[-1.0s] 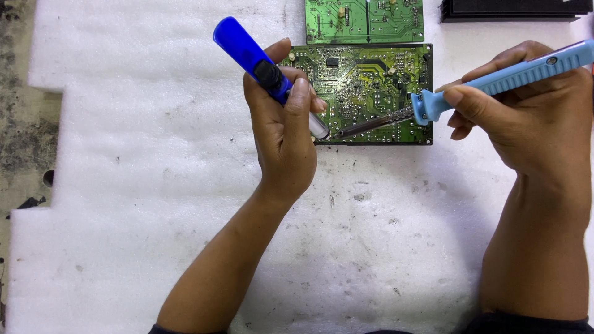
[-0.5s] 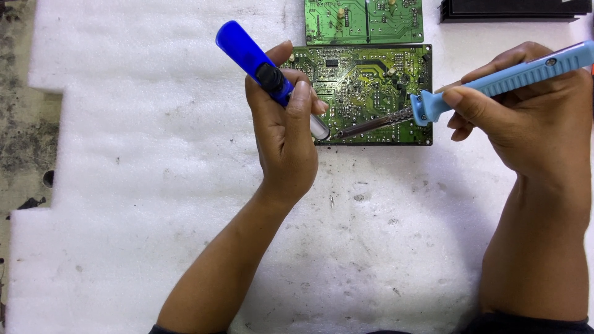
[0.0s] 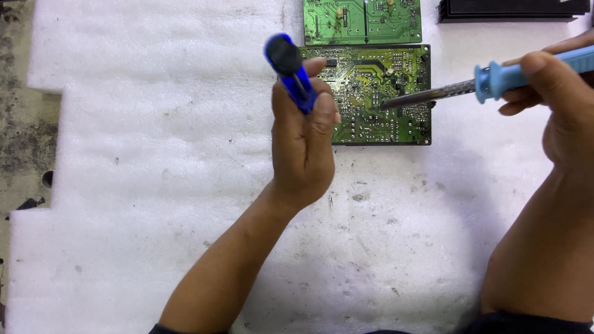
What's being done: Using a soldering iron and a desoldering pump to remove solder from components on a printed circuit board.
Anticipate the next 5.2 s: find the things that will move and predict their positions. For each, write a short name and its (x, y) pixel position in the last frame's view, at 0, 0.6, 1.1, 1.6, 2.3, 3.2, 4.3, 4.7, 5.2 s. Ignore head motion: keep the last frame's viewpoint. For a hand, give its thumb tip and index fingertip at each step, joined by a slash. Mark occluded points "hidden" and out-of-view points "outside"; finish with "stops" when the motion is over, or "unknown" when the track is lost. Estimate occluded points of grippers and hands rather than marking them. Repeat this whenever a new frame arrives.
blue and silver desoldering pump: (304, 100) (219, 99) (207, 82) (213, 76) (226, 92) stops
light blue soldering iron: (515, 76) (467, 92) (472, 89) (470, 87) (485, 112) (445, 53) (415, 68) (410, 72) (402, 76)
green circuit board with copper coil: (355, 95) (355, 95) (355, 95) (355, 95) (355, 95) (357, 71) (358, 77) (355, 78) (352, 78)
left hand: (327, 101)/(324, 70) (184, 56)/(249, 92) (177, 47)/(203, 22) (194, 55)/(199, 30) (262, 90)/(223, 54) (312, 97)/(300, 131) (335, 105)/(322, 100) (333, 104)/(319, 102) (335, 108)/(312, 104)
right hand: (527, 60)/(531, 53) (453, 81)/(477, 77) (461, 76)/(487, 73) (460, 77)/(487, 70) (456, 128)/(459, 130) (399, 85)/(403, 81) (372, 105)/(378, 94) (369, 107)/(375, 95) (369, 107)/(368, 108)

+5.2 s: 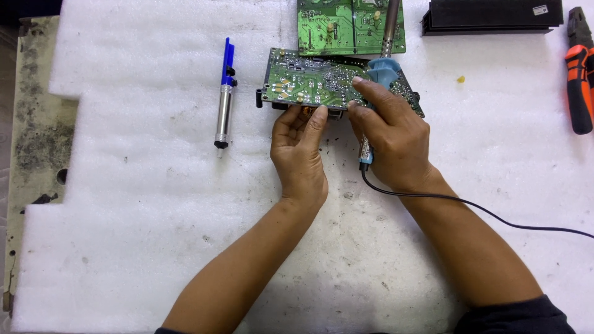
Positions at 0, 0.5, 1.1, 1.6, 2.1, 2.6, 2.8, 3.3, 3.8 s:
light blue soldering iron: (381, 80) (375, 76) (381, 71) (384, 71) (414, 63) (476, 69) (475, 75) (465, 80) (452, 82)
left hand: (323, 109)/(303, 106) (317, 118)/(298, 119) (317, 117)/(302, 122) (316, 121)/(308, 110) (319, 124)/(309, 115) (323, 126)/(300, 111) (329, 130)/(302, 109) stops
right hand: (354, 108)/(353, 109) (348, 121)/(347, 108) (365, 116)/(361, 104) (355, 112)/(358, 104) (411, 81)/(413, 73) (552, 45)/(522, 45) (549, 43)/(520, 49) (539, 44)/(514, 55) (512, 45)/(492, 58)

